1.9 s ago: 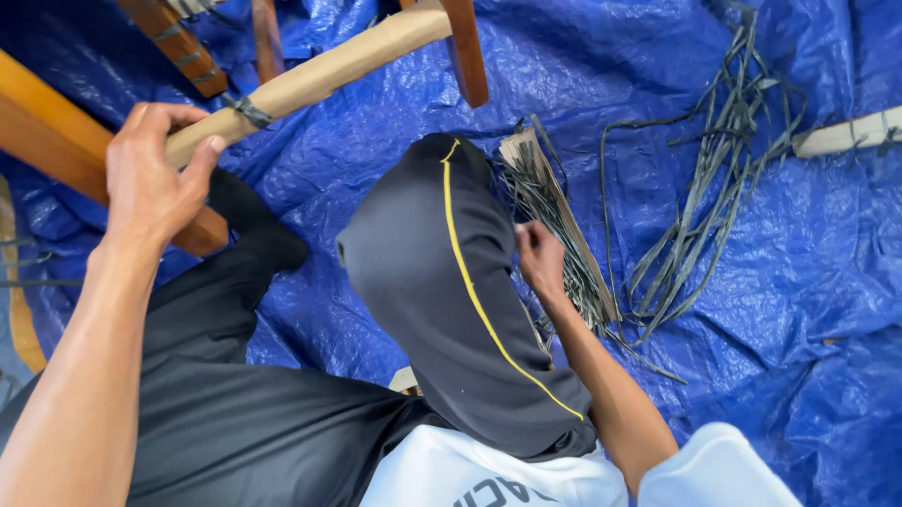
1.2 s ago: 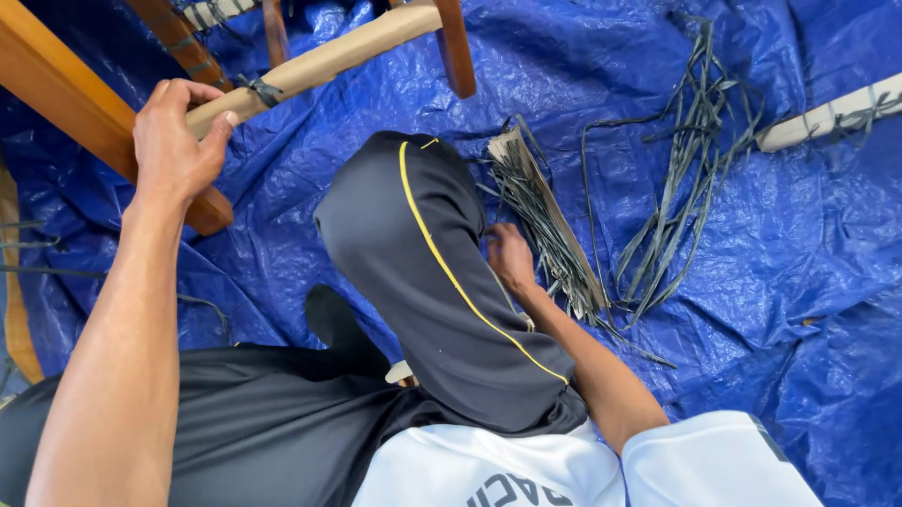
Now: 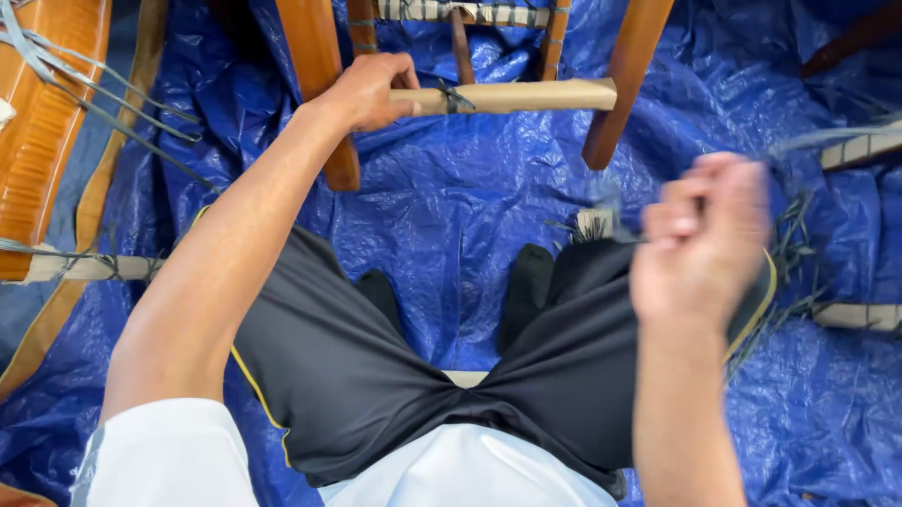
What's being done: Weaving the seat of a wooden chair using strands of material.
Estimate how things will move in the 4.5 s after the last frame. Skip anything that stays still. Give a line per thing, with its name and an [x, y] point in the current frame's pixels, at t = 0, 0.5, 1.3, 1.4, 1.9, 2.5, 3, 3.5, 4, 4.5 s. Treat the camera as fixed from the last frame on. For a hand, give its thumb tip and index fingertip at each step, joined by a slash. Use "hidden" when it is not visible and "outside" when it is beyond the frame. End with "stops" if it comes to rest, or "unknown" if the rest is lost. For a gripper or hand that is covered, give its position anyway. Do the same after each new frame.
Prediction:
grey plastic tying strand: [796, 144] [416, 148] [416, 101] [416, 94] [415, 87] [409, 93] [402, 64] [414, 98] [408, 103] [402, 73]
left hand: [416, 110]/[410, 90] [419, 118]/[401, 93] [409, 87]/[405, 85] [406, 88]/[402, 83] [407, 88]/[398, 85] [398, 93]/[389, 82] [404, 87]/[392, 81] [406, 81]/[392, 67] [398, 71]/[387, 71] [400, 87]/[398, 78]
right hand: [755, 170]/[713, 177] [421, 153]/[412, 154] [419, 111]/[411, 119] [417, 110]/[409, 118] [413, 120]/[404, 131] [422, 52]/[416, 72] outside/[406, 8] [416, 129]/[418, 114] [413, 139]/[413, 151] [411, 48]/[421, 66]

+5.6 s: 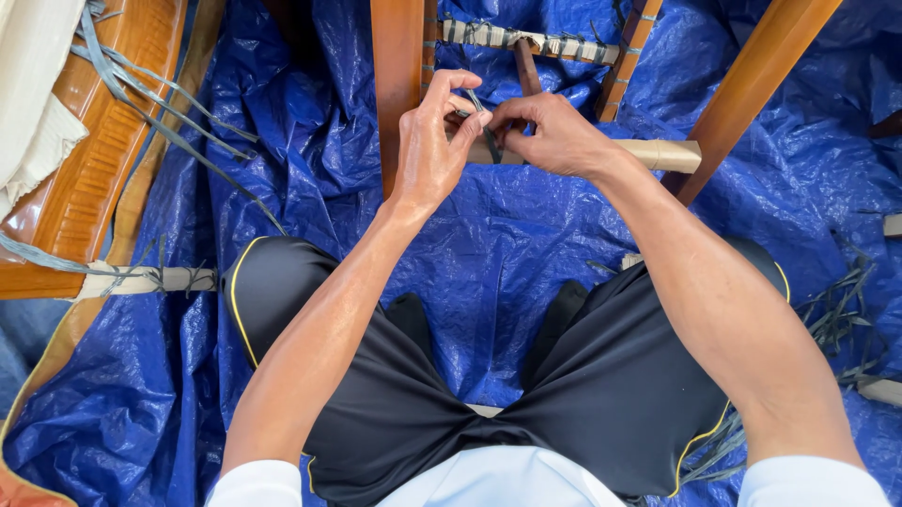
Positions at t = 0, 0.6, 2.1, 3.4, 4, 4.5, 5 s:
left hand: [489, 113]/[476, 80] [484, 127]/[467, 87] [489, 146]/[480, 126] [497, 178]/[474, 177] [488, 169]/[475, 168] [497, 163]/[486, 161] [495, 108]/[482, 112]
right hand: [502, 136]/[488, 131] [490, 119]/[495, 140] [497, 143]/[493, 134] [511, 97]/[517, 94] [496, 117]/[505, 113] [503, 104]/[510, 113] [489, 135]/[487, 126]

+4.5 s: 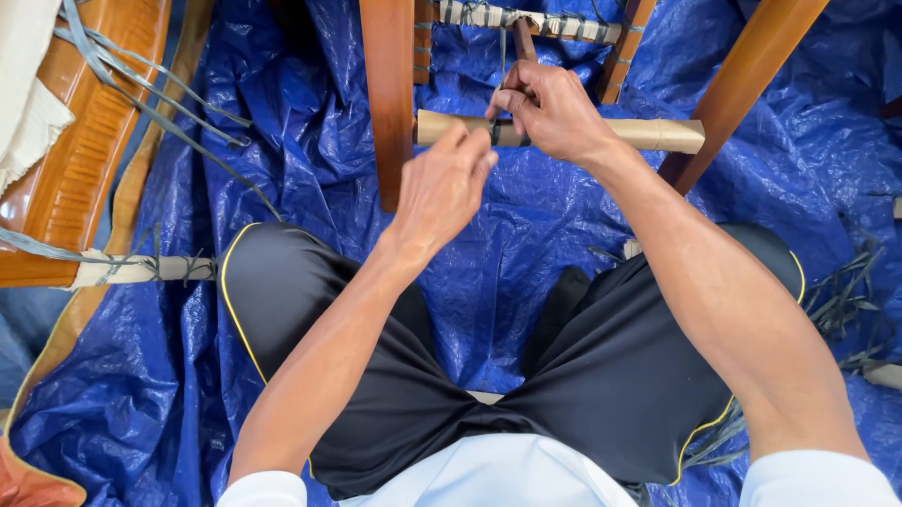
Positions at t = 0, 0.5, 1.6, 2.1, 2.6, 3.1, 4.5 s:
left hand: [493, 155]/[482, 153] [490, 99]/[476, 103] [482, 123]/[470, 91] [478, 119]/[482, 109] [476, 144]/[466, 137] [477, 131]/[468, 125] [485, 120]/[481, 112]
right hand: [499, 94]/[507, 104] [485, 127]/[483, 118] [493, 124]/[496, 102] [497, 114]/[504, 97] [504, 103]/[512, 95] [502, 89]/[515, 82] [503, 59]/[518, 56]

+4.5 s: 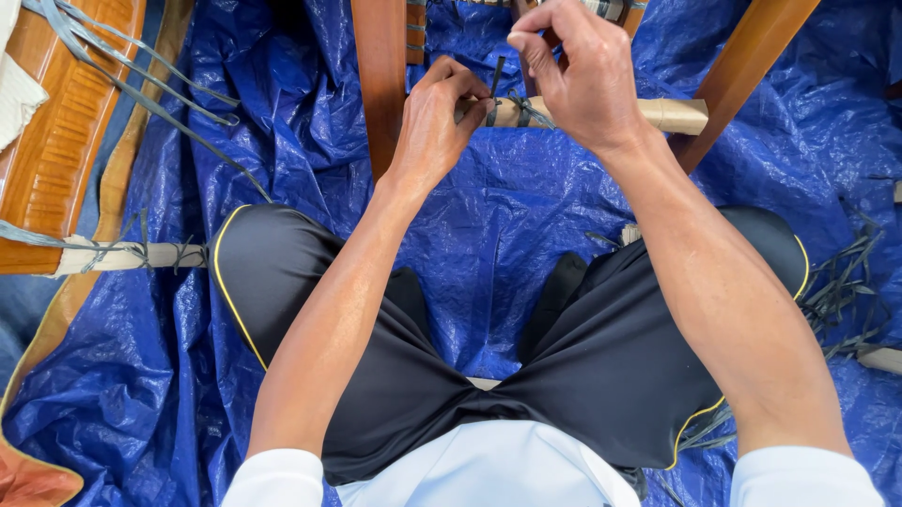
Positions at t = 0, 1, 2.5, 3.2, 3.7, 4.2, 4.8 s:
grey plastic tying strand: hidden hidden hidden [614, 285] [736, 237] [493, 245] [465, 172]
left hand: [488, 104]/[484, 96] [463, 96]/[478, 86] [477, 122]/[496, 106] [482, 119]/[503, 102] [478, 116]/[496, 98] [462, 136]/[471, 102] [453, 138]/[458, 105]
right hand: [508, 39]/[523, 35] [525, 25]/[534, 25] [710, 285]/[703, 280] [612, 291]/[617, 300] [702, 252]/[692, 257] [500, 220]/[491, 218] [476, 131]/[463, 133]

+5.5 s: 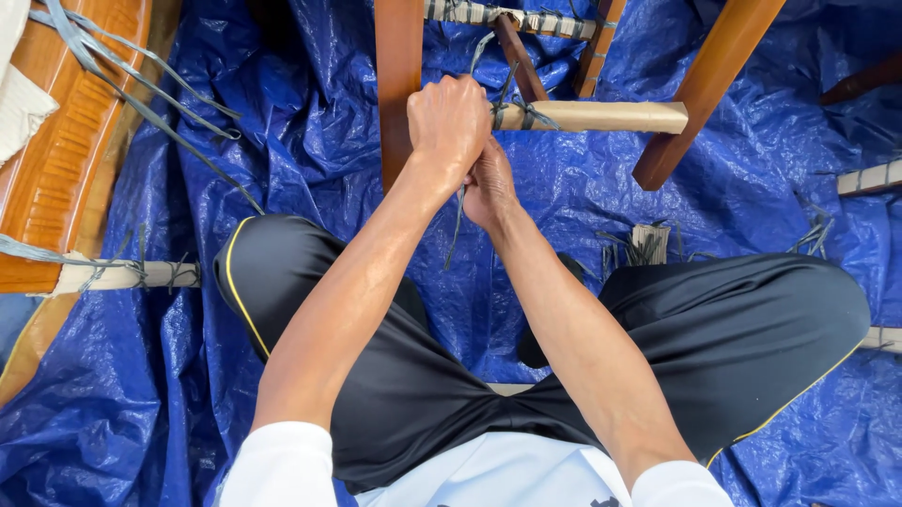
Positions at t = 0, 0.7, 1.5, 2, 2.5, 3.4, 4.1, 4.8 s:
grey plastic tying strand: [465, 162] [459, 126] [457, 96] [449, 76] [460, 96] [460, 116] [455, 107] [464, 99]
left hand: [481, 91]/[464, 101] [460, 87]/[461, 78] [446, 109]/[455, 97] [467, 113]/[460, 109] [472, 94]/[456, 90] [465, 116]/[456, 112] [453, 124]/[454, 127] [473, 142]/[461, 132]
right hand: [471, 123]/[463, 129] [461, 166]/[443, 176] [475, 18]/[463, 48] outside [446, 122]/[459, 81] [463, 149]/[461, 163] [464, 143]/[464, 140] [468, 55]/[476, 51]

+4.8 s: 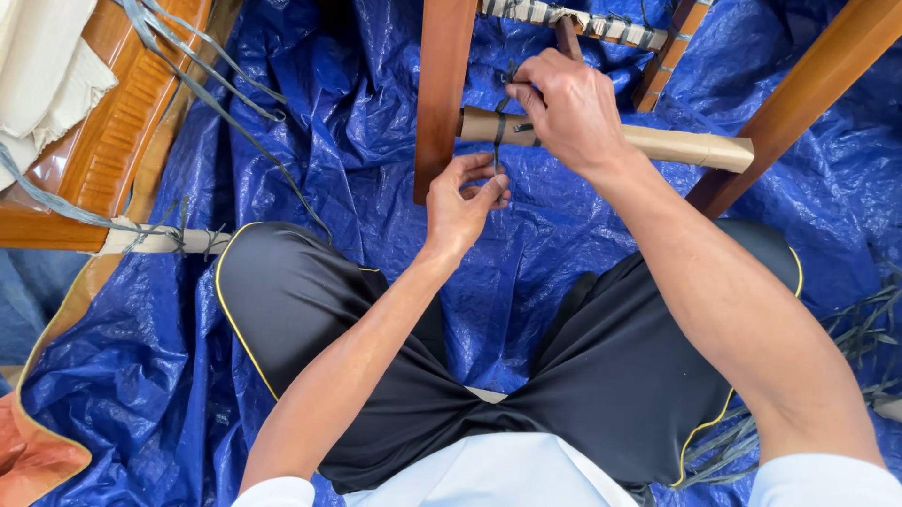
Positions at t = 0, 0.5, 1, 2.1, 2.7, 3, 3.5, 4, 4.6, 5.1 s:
left hand: [505, 175]/[494, 160] [488, 177]/[495, 179] [489, 193]/[493, 199] [492, 113]/[483, 112] [489, 141]/[483, 119] [491, 132]/[476, 131] [497, 146]/[484, 107] [489, 142]/[479, 110] [489, 141]/[477, 145] [486, 166]/[482, 169]
right hand: [511, 88]/[520, 84] [507, 84]/[517, 78] [493, 97]/[505, 95] [496, 126]/[496, 117] [491, 118]/[500, 125] [490, 118]/[497, 121] [495, 125]/[505, 134] [512, 137]/[512, 123] [517, 106]/[525, 103] [518, 95]/[524, 92]

